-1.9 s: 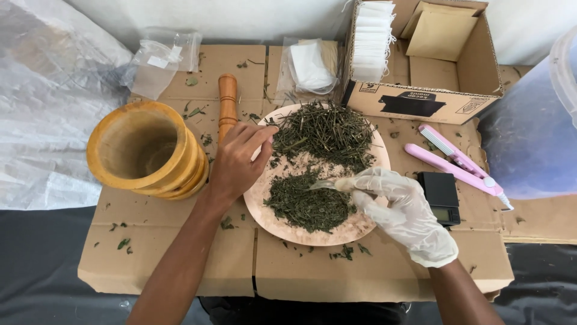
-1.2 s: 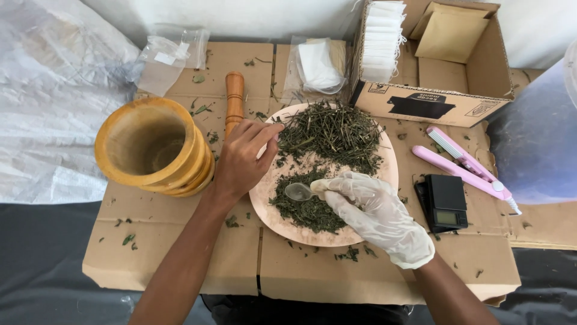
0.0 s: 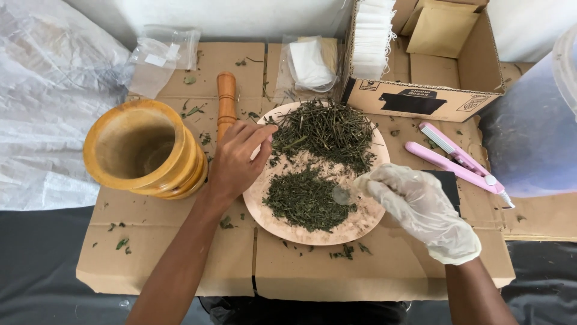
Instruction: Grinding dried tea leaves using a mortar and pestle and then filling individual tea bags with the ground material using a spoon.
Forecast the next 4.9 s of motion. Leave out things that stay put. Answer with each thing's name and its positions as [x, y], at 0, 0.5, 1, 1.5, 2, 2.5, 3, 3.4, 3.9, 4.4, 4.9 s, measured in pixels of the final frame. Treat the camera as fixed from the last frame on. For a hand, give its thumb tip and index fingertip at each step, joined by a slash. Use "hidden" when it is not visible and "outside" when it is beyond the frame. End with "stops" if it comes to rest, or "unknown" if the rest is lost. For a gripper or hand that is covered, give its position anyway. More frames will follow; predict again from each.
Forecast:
clear plastic spoon: [353, 190] [360, 191] [371, 190] [376, 192] [371, 193] [370, 195] [377, 189] [368, 142] [360, 165] [366, 176] [353, 170]
left hand: [266, 134]/[280, 129] [269, 136]/[276, 127] [268, 135]/[281, 131] [269, 136]/[281, 132] [268, 135]/[280, 132] [268, 135]/[281, 131] [274, 137]/[285, 133] [274, 138]/[285, 133] [272, 137]/[283, 131] [272, 137]/[283, 132] [282, 142]/[290, 138]
right hand: [370, 182]/[365, 187] [387, 180]/[378, 186] [383, 183]/[377, 190] [387, 181]/[377, 186] [380, 177]/[373, 185] [386, 180]/[379, 189] [403, 175]/[391, 179] [384, 141]/[375, 138] [364, 165]/[362, 167] [367, 187]/[366, 191] [355, 174]/[351, 168]

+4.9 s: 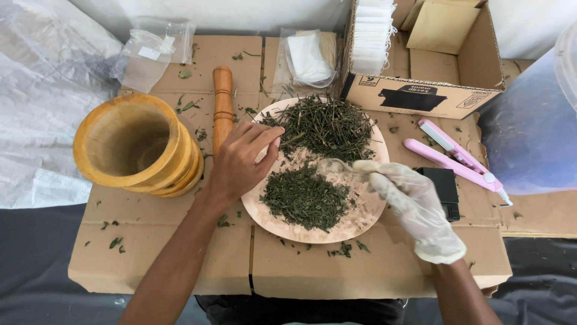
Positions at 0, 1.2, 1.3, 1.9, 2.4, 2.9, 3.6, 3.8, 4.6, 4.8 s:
clear plastic spoon: [351, 169] [312, 160] [313, 159] [338, 171] stops
left hand: [278, 141]/[287, 136] [272, 138]/[283, 133] [272, 138]/[283, 133] [274, 137]/[283, 132] [302, 97]/[307, 89] [307, 59]/[307, 59] [300, 81]/[298, 54] [313, 88]/[300, 49] [318, 81]/[305, 58] [318, 86]/[303, 58]
right hand: [353, 173]/[348, 166] [319, 169]/[314, 155] [320, 167]/[316, 150] [369, 207]/[379, 171] [335, 92]/[331, 89] [317, 61]/[324, 50] [307, 69]/[314, 69] [305, 74]/[310, 69] [336, 54]/[332, 53] [357, 17]/[352, 18]

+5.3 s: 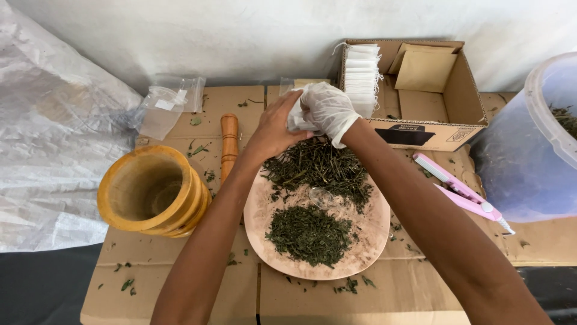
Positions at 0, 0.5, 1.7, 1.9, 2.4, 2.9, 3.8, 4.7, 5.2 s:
white drawstring tea bag: hidden [302, 115] [316, 188] [312, 190] [308, 214] [313, 199] [305, 198] [303, 206] [319, 210]
clear plastic packet of empty tea bags: [297, 110] [296, 96] [304, 108] stops
left hand: [316, 135]/[305, 91] [312, 126]/[308, 104] [312, 190]/[319, 182] [310, 199]/[304, 171] [318, 201]/[307, 184] [313, 194]/[314, 187] [314, 196]/[322, 186] [316, 202]/[321, 200] [323, 208]/[330, 201]
right hand: [316, 73]/[324, 66] [307, 115]/[310, 117] [318, 194]/[316, 180] [311, 198]/[311, 187] [300, 221]/[302, 196] [326, 197]/[327, 192] [325, 207]/[325, 190] [308, 226]/[308, 198] [328, 217]/[322, 205]

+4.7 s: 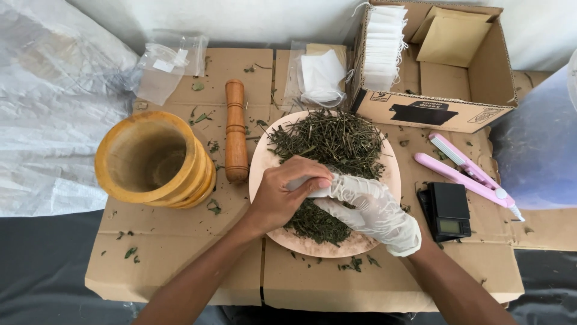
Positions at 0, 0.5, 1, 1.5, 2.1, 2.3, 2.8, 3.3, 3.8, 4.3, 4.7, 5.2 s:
clear plastic spoon: hidden hidden hidden hidden hidden [352, 182] [354, 190] [347, 165] [376, 153] [386, 175] [366, 177] [358, 178]
white drawstring tea bag: [314, 187] [329, 191] [328, 195] [329, 193] [323, 187] [313, 171] [307, 162] [288, 161] [301, 174] stops
left hand: [328, 184]/[334, 182] [335, 190]/[343, 184] [333, 186]/[343, 179] [345, 213]/[346, 179] [339, 204]/[334, 168] [325, 185]/[320, 152] [320, 173]/[316, 139] [302, 177]/[295, 142] [315, 192]/[310, 157] [310, 189]/[306, 158] [318, 189]/[313, 156] [318, 189]/[309, 154]
right hand: [317, 207]/[318, 178] [337, 198]/[332, 186] [318, 205]/[322, 187] [347, 206]/[346, 191] [333, 212]/[339, 186] [349, 179]/[349, 168] [364, 210]/[365, 195] [367, 177]/[348, 178] [398, 165]/[388, 153] [393, 153]/[387, 166] [371, 158]/[364, 168] [361, 165]/[354, 173]

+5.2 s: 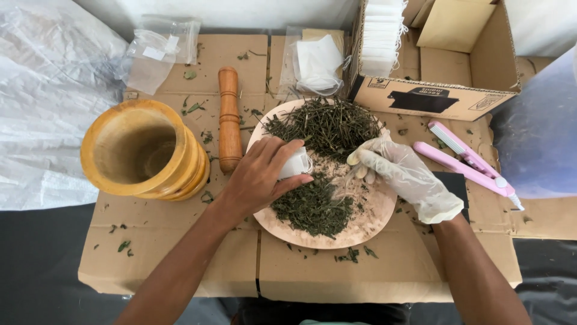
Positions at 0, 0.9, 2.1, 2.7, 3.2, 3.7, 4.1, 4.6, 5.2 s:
clear plastic spoon: [353, 170] [354, 165] [358, 158] [342, 165] [321, 170] [315, 169] [317, 168] [327, 165] [355, 155]
white drawstring tea bag: [295, 164] [289, 162] [300, 173] [301, 175] [298, 173] [299, 171] [295, 169] [293, 167] [288, 158]
left hand: [312, 181]/[303, 145] [303, 177]/[294, 142] [318, 198]/[311, 150] [319, 196]/[312, 152] [313, 193]/[313, 151] [312, 190]/[309, 144] [315, 189]/[305, 141] [312, 178]/[305, 135] [305, 172]/[293, 128]
right hand: [356, 156]/[349, 165] [372, 141]/[359, 151] [388, 139]/[375, 143] [352, 154]/[342, 152] [339, 169]/[328, 167] [347, 189]/[334, 172] [330, 180]/[316, 165] [340, 175]/[327, 160] [371, 141]/[359, 145]

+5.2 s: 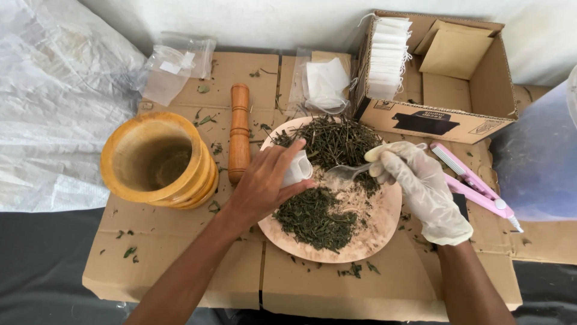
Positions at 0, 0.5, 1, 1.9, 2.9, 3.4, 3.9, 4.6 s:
clear plastic spoon: [362, 169] [357, 168] [344, 177] [346, 187] [343, 165] [324, 163] [313, 172] [366, 167]
white drawstring tea bag: [298, 169] [296, 170] [298, 170] [299, 172] [306, 181] [302, 181] [299, 178] [293, 169]
left hand: [313, 183]/[303, 140] [312, 183]/[302, 147] [314, 190]/[305, 147] [314, 194]/[307, 147] [325, 204]/[316, 162] [325, 205]/[312, 157] [313, 188]/[308, 158] [313, 190]/[297, 146]
right hand: [378, 156]/[366, 159] [372, 155]/[360, 156] [356, 167]/[346, 170] [359, 170]/[350, 175] [358, 145]/[344, 152] [341, 143]/[330, 153] [326, 162]/[313, 164] [377, 147]/[367, 157]

